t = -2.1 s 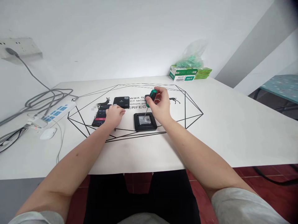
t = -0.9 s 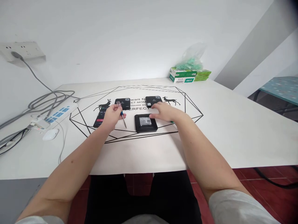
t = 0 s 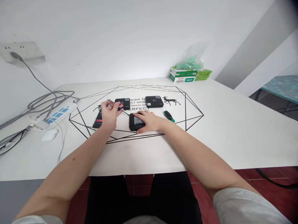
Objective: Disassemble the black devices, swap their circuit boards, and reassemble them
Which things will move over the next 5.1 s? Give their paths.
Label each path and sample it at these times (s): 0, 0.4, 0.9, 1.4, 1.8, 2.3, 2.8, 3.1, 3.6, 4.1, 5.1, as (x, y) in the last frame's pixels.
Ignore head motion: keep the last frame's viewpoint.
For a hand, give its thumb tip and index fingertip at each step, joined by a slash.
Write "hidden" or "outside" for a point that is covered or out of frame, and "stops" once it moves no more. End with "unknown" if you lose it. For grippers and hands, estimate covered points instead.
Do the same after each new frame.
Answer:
small red and blue screwdriver: (119, 108) (121, 106) (120, 106) (124, 107) (117, 109) (120, 112) (122, 113) (123, 114) (120, 112) (121, 113) (124, 113)
left hand: (117, 102)/(110, 104) (124, 103)/(117, 96) (122, 103)/(114, 94) (127, 106)/(121, 96) (118, 106)/(111, 100) (123, 109)/(116, 104) (126, 110)/(119, 105) (127, 111)/(122, 106) (123, 108)/(116, 103) (125, 109)/(118, 105) (126, 110)/(119, 104)
right hand: (137, 133)/(132, 114) (136, 134)/(132, 114) (137, 133)/(131, 114) (137, 134)/(132, 115) (137, 134)/(132, 114) (146, 136)/(134, 117) stops

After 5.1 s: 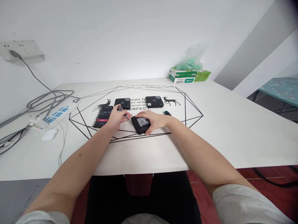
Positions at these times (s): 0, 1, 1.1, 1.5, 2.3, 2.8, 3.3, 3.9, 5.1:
small red and blue screwdriver: (124, 113) (119, 116) stops
black device shell: (141, 127) (140, 126) (143, 126) (140, 125) (139, 126) (139, 125) (146, 126) (134, 117) (138, 117)
black device cover with label: (142, 123) (141, 122) (142, 121) (141, 121) (140, 122) (140, 122) (145, 116) (142, 122) (142, 133)
left hand: (127, 110)/(120, 104) (140, 135)/(137, 109) (140, 134)/(138, 108) (140, 135)/(134, 104) (139, 134)/(135, 104) (139, 134)/(133, 106) (140, 134)/(138, 111) (135, 127)/(133, 113) (133, 121)/(131, 113)
right hand: (146, 136)/(134, 118) (140, 131)/(137, 120) (139, 126)/(137, 118) (139, 132)/(134, 119) (138, 132)/(134, 119) (140, 131)/(137, 119) (143, 122)/(138, 111) (149, 118)/(143, 110) (148, 129)/(146, 124)

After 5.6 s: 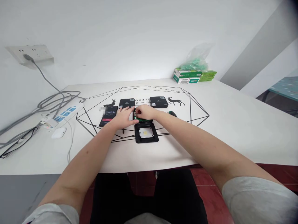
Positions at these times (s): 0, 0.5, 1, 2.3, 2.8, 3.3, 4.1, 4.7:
green and black screwdriver: (173, 114) (173, 114) hidden hidden (177, 118) (165, 105) (144, 114) (142, 119)
green circuit board: (144, 119) (145, 117) (142, 113) (161, 114) (167, 115) stops
left hand: (138, 121)/(136, 108) (139, 121)/(137, 108) (137, 114)/(139, 110) (136, 120)/(136, 116) (137, 119)/(136, 111) (143, 141)/(140, 130) (142, 140)/(139, 131) (142, 140)/(146, 121)
right hand: (139, 116)/(138, 116) (138, 116)/(136, 116) (137, 113)/(137, 113) (165, 110)/(166, 108) (170, 107)/(176, 108) (162, 101)/(164, 97) (138, 113)/(138, 102) (140, 111)/(135, 110)

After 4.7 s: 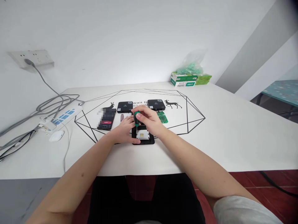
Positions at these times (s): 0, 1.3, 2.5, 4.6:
right hand: (137, 113)/(132, 112) (138, 109)/(136, 107) (140, 108)/(136, 107) (136, 113)/(137, 107)

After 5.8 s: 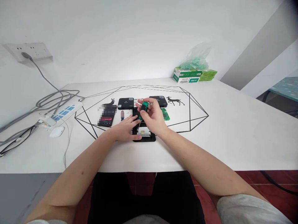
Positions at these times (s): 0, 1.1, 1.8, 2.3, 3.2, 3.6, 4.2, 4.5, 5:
green and black screwdriver: (142, 113) (146, 106) (151, 106) (152, 109) (149, 112) stops
left hand: (142, 138)/(142, 119) (138, 126)/(136, 128) (135, 123)/(134, 112) (137, 129)/(137, 117) (123, 119)/(125, 117) (122, 119)/(124, 116) (122, 118)/(126, 112) (124, 119)/(124, 117) (132, 120)/(129, 114)
right hand: (140, 111)/(142, 101) (147, 105)/(150, 96) (151, 105)/(151, 95) (150, 108)/(149, 99) (144, 107)/(146, 104) (150, 102)/(146, 101) (149, 103)/(145, 101) (146, 106)/(143, 103) (149, 103)/(144, 101)

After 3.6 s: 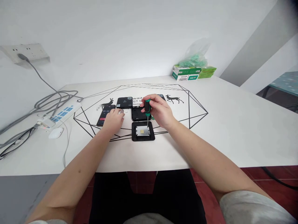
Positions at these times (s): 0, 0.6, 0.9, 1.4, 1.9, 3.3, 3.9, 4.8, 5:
left hand: (122, 118)/(124, 116) (121, 118)/(126, 111) (123, 119)/(124, 117) (131, 120)/(128, 113) (141, 134)/(139, 118) unknown
right hand: (148, 101)/(144, 100) (148, 101)/(143, 100) (144, 104)/(142, 102) (147, 102)/(143, 100) (146, 102)/(145, 97) (152, 102)/(145, 100) (141, 107)/(150, 100) (146, 101)/(150, 98) (144, 103)/(151, 97)

